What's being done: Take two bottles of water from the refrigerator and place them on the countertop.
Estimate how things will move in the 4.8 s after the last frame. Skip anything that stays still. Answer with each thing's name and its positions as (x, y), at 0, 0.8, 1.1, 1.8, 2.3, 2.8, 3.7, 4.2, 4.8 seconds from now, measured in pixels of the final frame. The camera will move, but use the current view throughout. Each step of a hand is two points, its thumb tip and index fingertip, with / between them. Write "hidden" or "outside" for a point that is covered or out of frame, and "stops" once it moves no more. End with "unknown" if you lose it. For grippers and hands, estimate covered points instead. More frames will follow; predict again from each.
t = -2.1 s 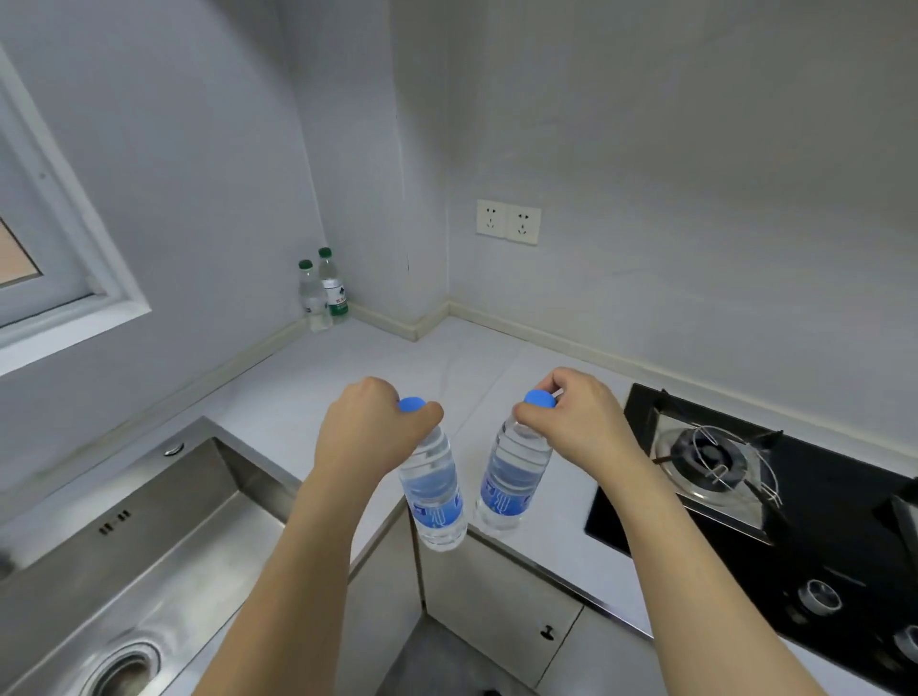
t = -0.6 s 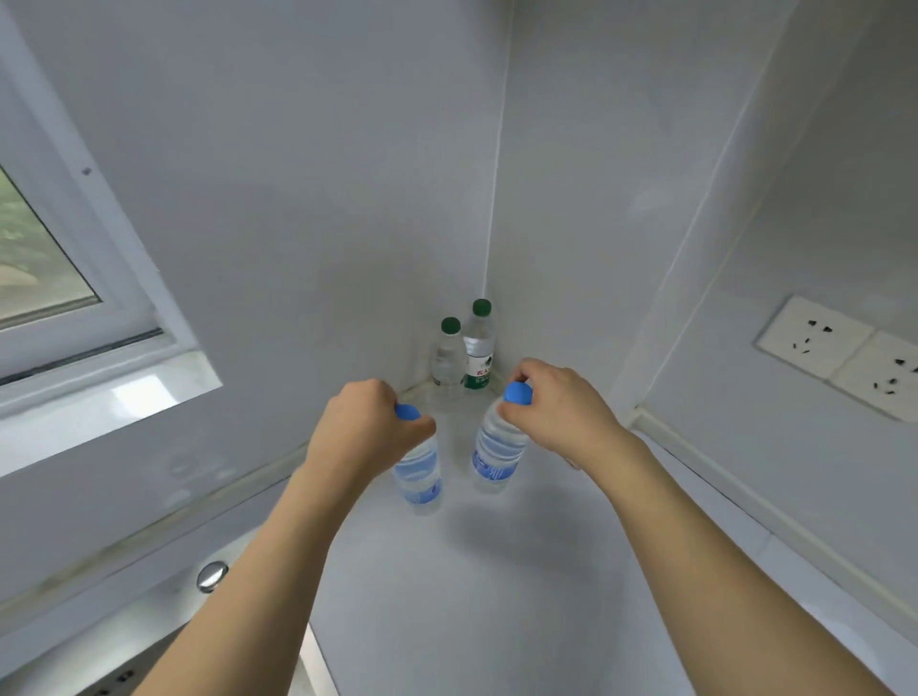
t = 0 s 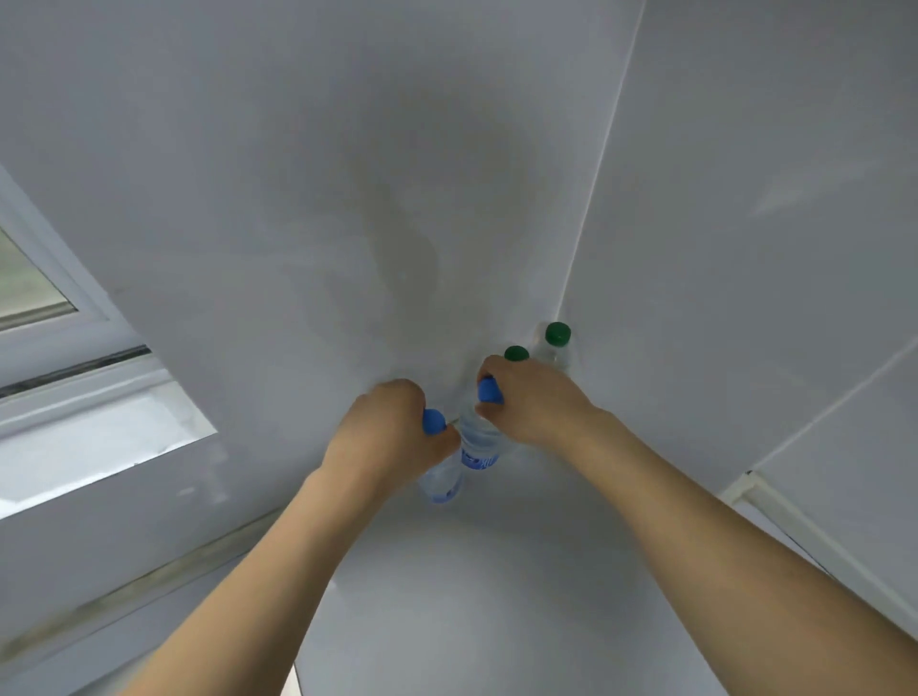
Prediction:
blue-capped water bottle with blue label: (440, 465) (442, 448) (432, 441) (432, 447) (457, 508) (457, 508) hidden hidden hidden
left hand: (436, 424)/(406, 424) (450, 410)/(428, 410) (435, 397)/(418, 400) (438, 401)/(424, 402) (500, 433)/(481, 381) outside unknown
right hand: (480, 399)/(487, 386) (467, 386)/(466, 375) (466, 384)/(464, 370) (464, 384)/(460, 351) (578, 466)/(588, 386) outside unknown

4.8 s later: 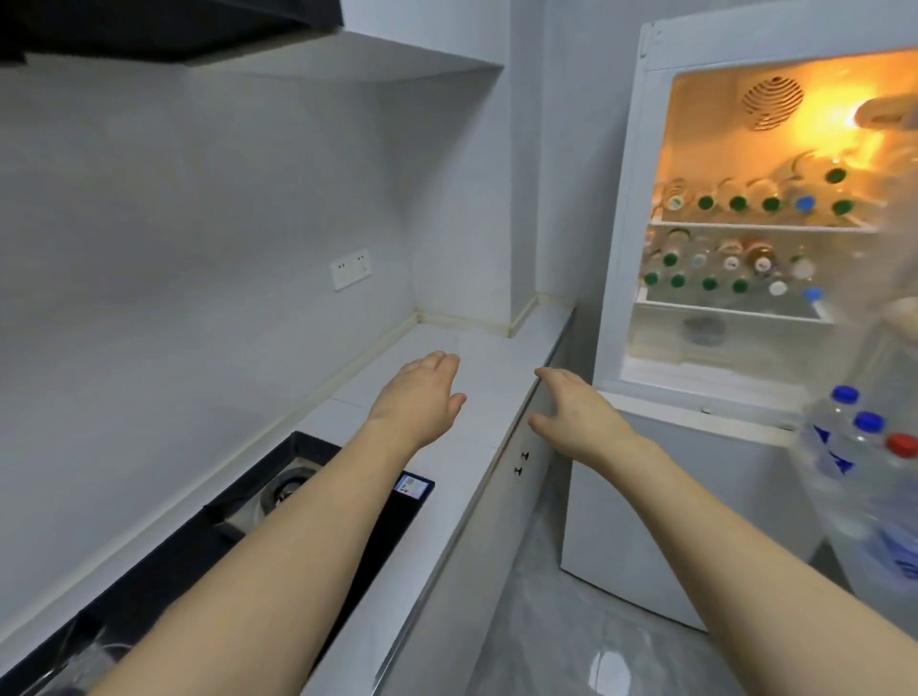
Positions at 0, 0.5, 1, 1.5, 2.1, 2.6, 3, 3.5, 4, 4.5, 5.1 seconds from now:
green-capped clear bottle without label: (703, 197) (703, 197) (703, 197) (703, 197) (703, 197) (705, 189) (702, 191) (702, 192) (705, 189) (710, 181) (675, 194)
green-capped bottle with white and green label: (818, 169) (818, 169) (818, 169) (818, 169) (818, 169) (814, 163) (811, 162) (810, 161) (815, 162) (806, 162) (741, 201)
left hand: (460, 390)/(452, 355) (517, 314)/(512, 294) (593, 242)/(587, 234) (691, 212)/(692, 203) (714, 190)/(715, 189) (693, 206)/(691, 209) (694, 210)/(692, 207) (694, 209)/(693, 207) (698, 212)/(698, 214) (724, 201)/(715, 198) (694, 140)/(675, 145)
right hand: (533, 412)/(539, 364) (572, 335)/(581, 305) (645, 266)/(659, 244) (758, 205)/(771, 192) (811, 171)/(835, 161) (821, 166)/(843, 168) (813, 165)/(837, 163) (806, 164)/(829, 168) (807, 165)/(829, 165) (805, 142)/(827, 137) (747, 136)/(771, 132)

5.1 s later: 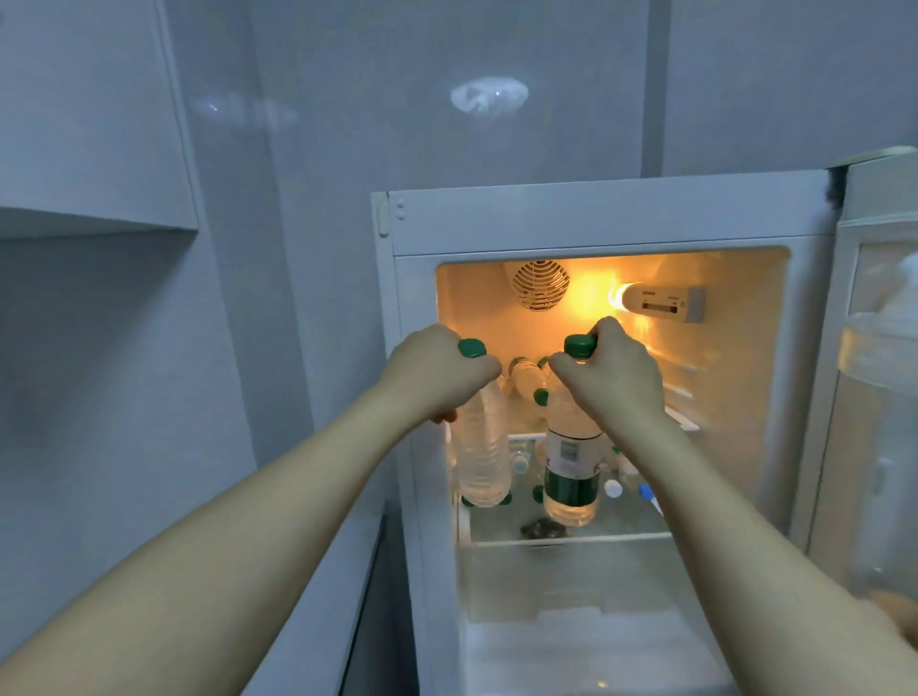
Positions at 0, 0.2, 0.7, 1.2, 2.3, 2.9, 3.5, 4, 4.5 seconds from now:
green-capped clear bottle without label: (480, 435) (398, 529) outside outside hidden hidden hidden hidden hidden
green-capped bottle with white and green label: (574, 438) (513, 511) outside outside hidden hidden hidden hidden hidden
left hand: (490, 364)/(463, 376) (408, 430)/(376, 447) outside outside unknown
right hand: (559, 352)/(586, 345) (488, 417)/(517, 417) (232, 672)/(261, 651) outside unknown

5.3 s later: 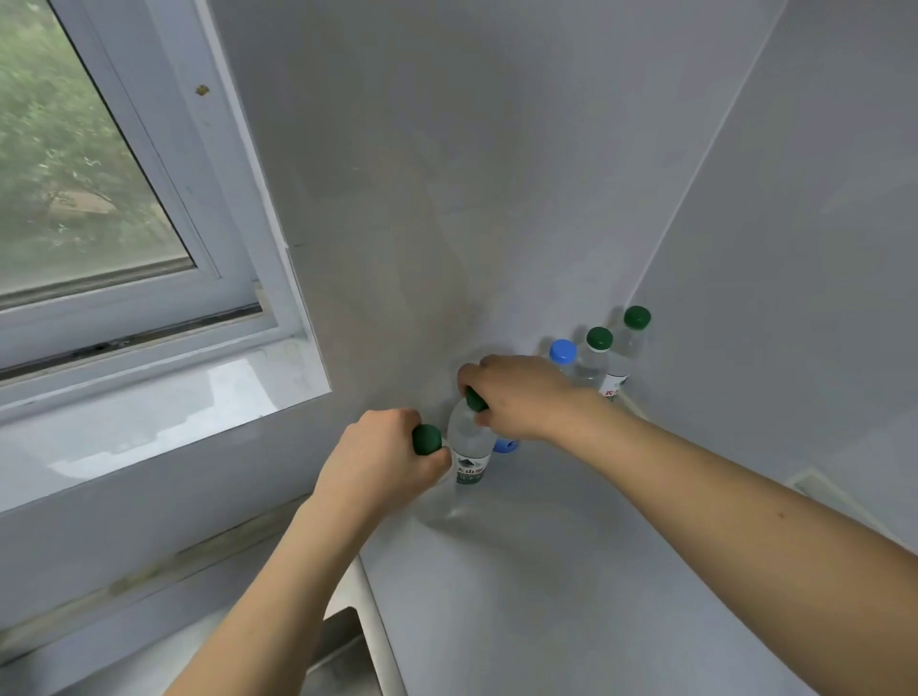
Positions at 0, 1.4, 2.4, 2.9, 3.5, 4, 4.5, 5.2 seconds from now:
green-capped clear bottle without label: (433, 485) (454, 504) hidden hidden hidden hidden hidden hidden
green-capped bottle with white and green label: (470, 438) (506, 484) hidden hidden hidden hidden hidden hidden
left hand: (435, 441)/(399, 448) (667, 526)/(646, 453) unknown
right hand: (481, 404)/(475, 388) (797, 612)/(827, 520) unknown

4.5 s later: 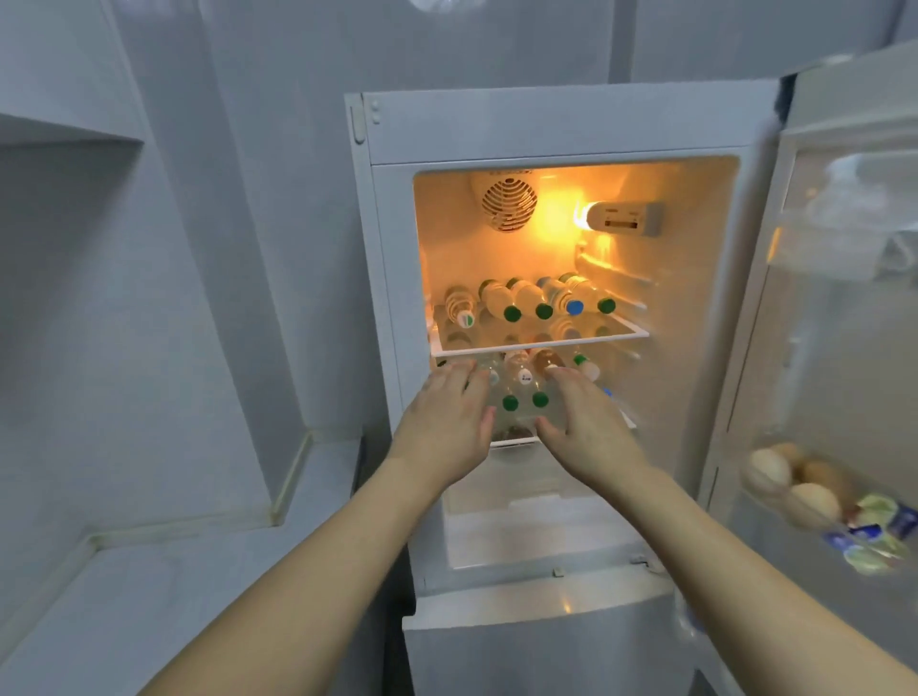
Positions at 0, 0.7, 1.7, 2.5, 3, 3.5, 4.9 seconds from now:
white-capped bottle with dark green label: (462, 309) (462, 309) (459, 299) (453, 300) (458, 304) (464, 361) outside
green-capped bottle with white and green label: (501, 300) (501, 300) (500, 294) (499, 293) (524, 297) (547, 379) outside
left hand: (489, 407)/(484, 376) (478, 319)/(480, 311) (457, 324)/(455, 321) (457, 320)/(454, 323) (473, 319)/(471, 316) (478, 291)/(439, 308) outside
right hand: (540, 420)/(546, 371) (525, 322)/(530, 315) (499, 306)/(512, 312) (506, 304)/(515, 305) (529, 285)/(545, 288) (551, 286)/(569, 299) outside

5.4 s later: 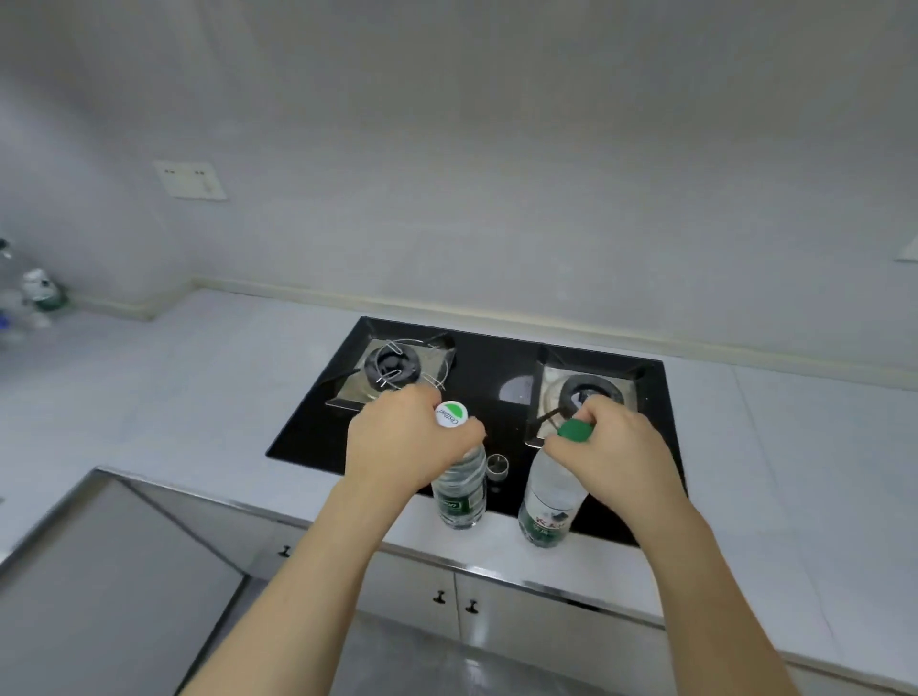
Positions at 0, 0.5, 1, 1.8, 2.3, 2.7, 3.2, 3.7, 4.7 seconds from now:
white-capped bottle with dark green label: (459, 474) (188, 476) (133, 455) (101, 335) (8, 315) outside outside outside outside
green-capped bottle with white and green label: (554, 488) (295, 464) (222, 423) (170, 330) (67, 305) (19, 286) (16, 275) (22, 271) (7, 264)
left hand: (469, 420)/(433, 431) (201, 415)/(146, 439) (136, 403)/(89, 420) (100, 309)/(60, 316) (9, 295)/outside outside outside outside outside
right hand: (550, 434)/(578, 438) (296, 414)/(319, 412) (211, 380)/(233, 375) (157, 305)/(173, 302) (61, 285)/(72, 282) (11, 268)/(24, 265) (7, 260)/(16, 258) (11, 257)/(19, 252) (13, 254)/(17, 222)

